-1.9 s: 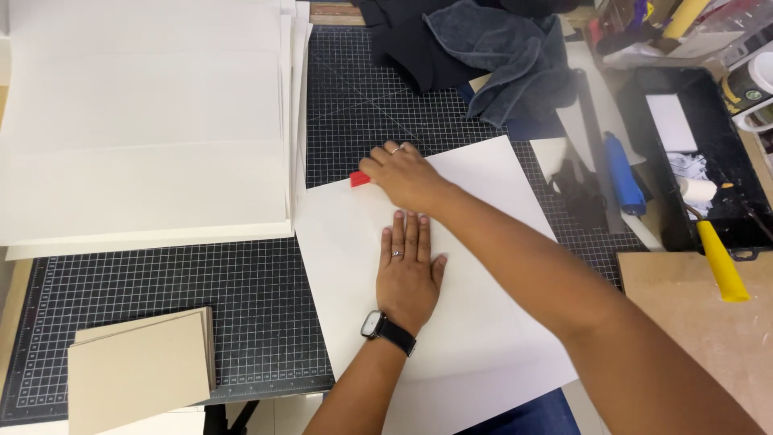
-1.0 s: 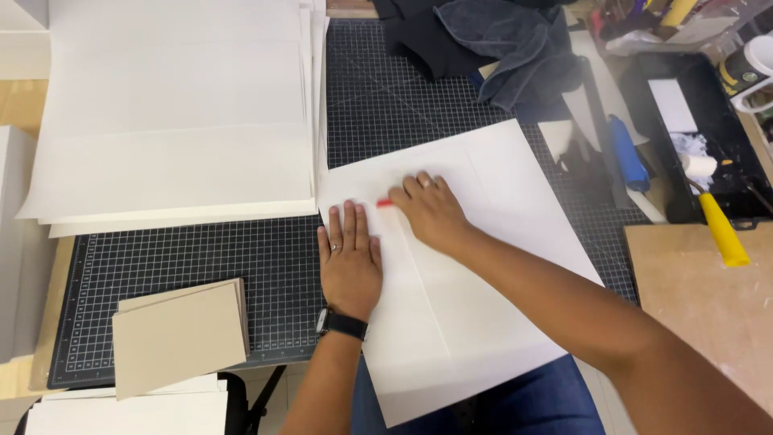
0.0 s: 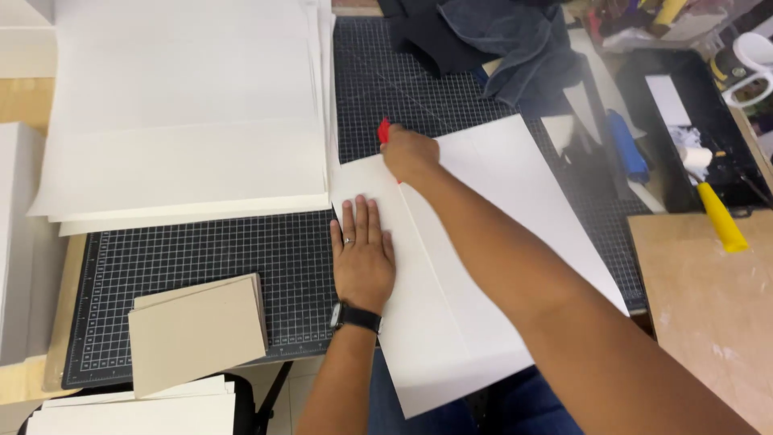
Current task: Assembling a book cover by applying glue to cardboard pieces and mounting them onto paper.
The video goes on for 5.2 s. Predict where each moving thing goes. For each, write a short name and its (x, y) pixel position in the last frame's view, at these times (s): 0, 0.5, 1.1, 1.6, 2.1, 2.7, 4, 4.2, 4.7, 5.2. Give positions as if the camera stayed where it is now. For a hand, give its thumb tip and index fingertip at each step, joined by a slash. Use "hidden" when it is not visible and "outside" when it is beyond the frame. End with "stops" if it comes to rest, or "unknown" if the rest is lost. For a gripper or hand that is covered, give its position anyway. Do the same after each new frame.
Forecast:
red plastic squeegee: (385, 132) (421, 216) (412, 202) (417, 219) (426, 212) (481, 213) (463, 166) (481, 197) (474, 187) (443, 127)
left hand: (387, 232)/(372, 203) (396, 228)/(378, 198) (401, 226)/(384, 197) (401, 227)/(384, 197) (403, 226)/(386, 197) (497, 274)/(485, 238) (518, 242)/(503, 210) (517, 242)/(505, 211) (513, 242)/(505, 211) (527, 267)/(525, 230)
right hand: (388, 143)/(396, 138) (435, 215)/(434, 215) (424, 200)/(424, 198) (435, 212)/(431, 214) (442, 210)/(437, 208) (497, 213)/(492, 212) (481, 164)/(468, 160) (499, 203)/(490, 196) (492, 198)/(482, 184) (475, 131)/(453, 122)

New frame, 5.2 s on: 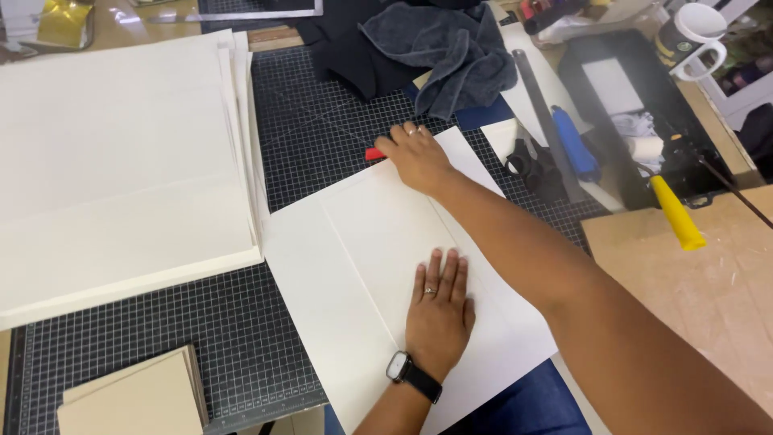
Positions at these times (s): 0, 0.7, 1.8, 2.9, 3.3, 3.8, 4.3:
red plastic squeegee: (376, 153) (444, 206) (371, 193) (417, 304) (500, 272) (420, 269) (389, 326)
white sheet with long cardboard panel: (413, 278) (414, 281) (414, 289) (420, 293) (407, 259) (405, 265) (405, 268)
left hand: (471, 297)/(464, 258) (431, 252)/(418, 219) (449, 352)/(431, 309) outside/(461, 370) (437, 373)/(440, 328) (465, 412)/(462, 358) (466, 420)/(468, 377)
right hand: (409, 153)/(385, 147) (444, 220)/(458, 218) (407, 193)/(384, 188) (440, 301)/(412, 304) (514, 281)/(506, 266) (453, 264)/(428, 260) (428, 333)/(394, 321)

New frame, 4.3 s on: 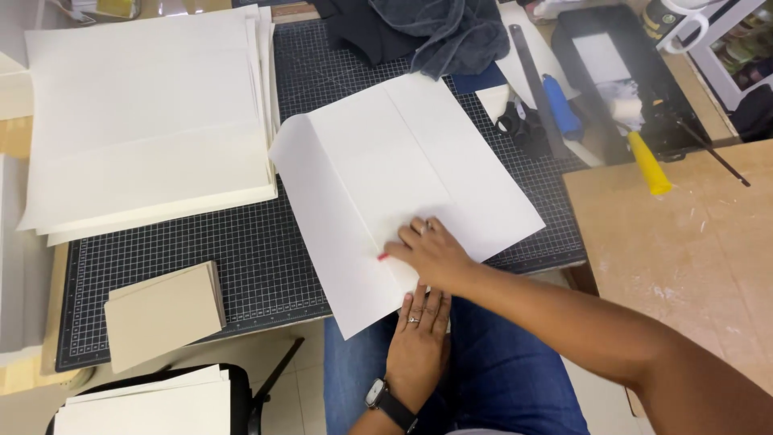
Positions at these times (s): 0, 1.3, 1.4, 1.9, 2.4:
red plastic squeegee: (384, 256) (533, 193) stops
white sheet with long cardboard panel: (399, 199) (219, 138) (108, 58) (115, 109) (161, 141)
left hand: (446, 332)/(449, 293) (120, 31)/outside (92, 16)/outside (113, 188)/(133, 166) (184, 197)/(192, 171)
right hand: (418, 264)/(388, 250) (537, 205)/(546, 183) stops

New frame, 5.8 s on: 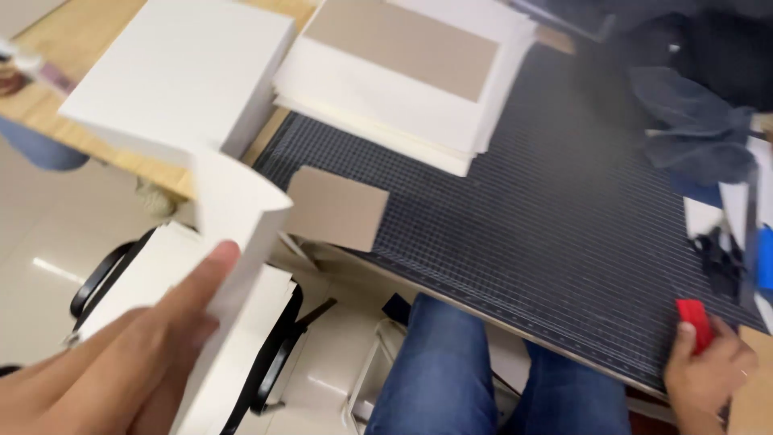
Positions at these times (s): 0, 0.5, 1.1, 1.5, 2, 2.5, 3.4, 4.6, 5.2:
red plastic squeegee: (693, 323) (701, 331) (694, 325) (703, 325) (706, 309) (708, 304) (710, 316) stops
small cardboard rectangle: (336, 210) (336, 210) (336, 210) (336, 210) (344, 215) (344, 214) outside outside outside
right hand: (686, 328)/(718, 322) (692, 335)/(732, 331) (688, 335)/(721, 326) (700, 335)/(729, 328) (701, 317)/(737, 309) (694, 313)/(734, 303) outside/(743, 429) outside outside

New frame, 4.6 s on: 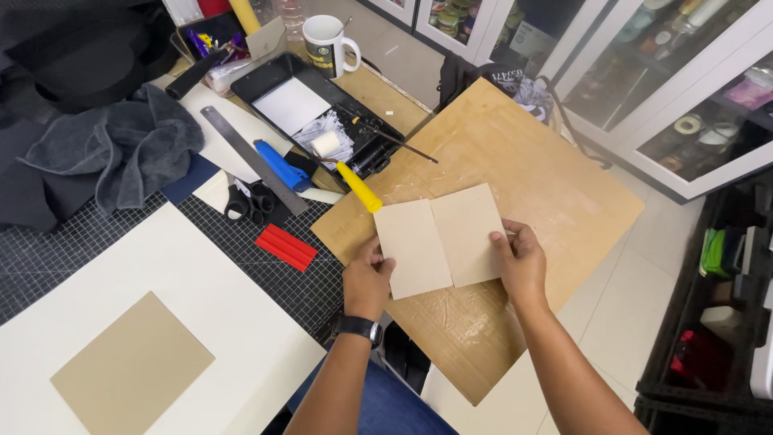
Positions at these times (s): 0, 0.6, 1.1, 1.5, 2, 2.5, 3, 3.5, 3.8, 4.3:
yellow-handled glue roller: (349, 176) (349, 176) (349, 176) (344, 174) (329, 115) (330, 111) (355, 141) (358, 140) (353, 136) (372, 149)
left hand: (391, 259)/(378, 239) (393, 253)/(377, 234) (386, 256)/(370, 233) (362, 234)/(356, 216) (359, 218)/(360, 194) (359, 215)/(361, 203) stops
right hand: (495, 233)/(501, 224) (493, 226)/(499, 217) (484, 233)/(502, 212) (353, 190)/(359, 162) (329, 121)/(329, 110) (331, 115)/(330, 111) (355, 140)/(352, 137) (356, 140)/(355, 134) (351, 144)/(360, 137) (373, 156)/(368, 145)

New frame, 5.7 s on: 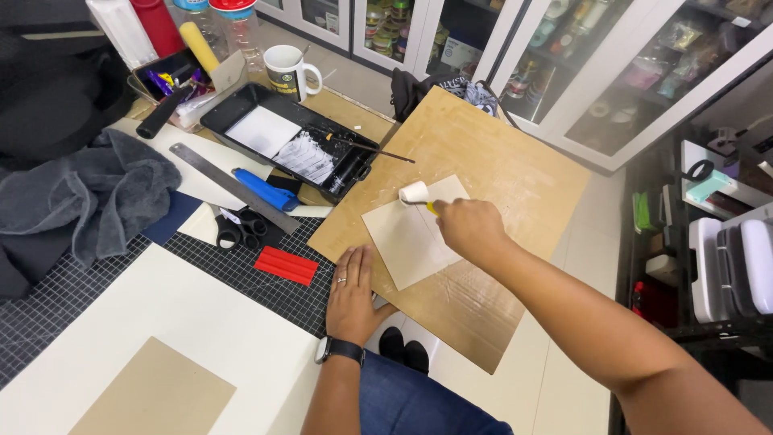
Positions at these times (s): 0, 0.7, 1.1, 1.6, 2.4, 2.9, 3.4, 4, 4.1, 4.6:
yellow-handled glue roller: (432, 207) (487, 253) (493, 243) (505, 242) (477, 195) (478, 204) (471, 205) (484, 256) (478, 244) (493, 259)
right hand: (447, 226)/(444, 218) (502, 259)/(499, 255) (504, 251)/(504, 249) (522, 246)/(520, 250) (496, 209)/(494, 209) (501, 216)/(496, 219) (485, 226)/(491, 223) (495, 258)/(488, 249) (490, 252)/(484, 243) (507, 274)/(504, 263)

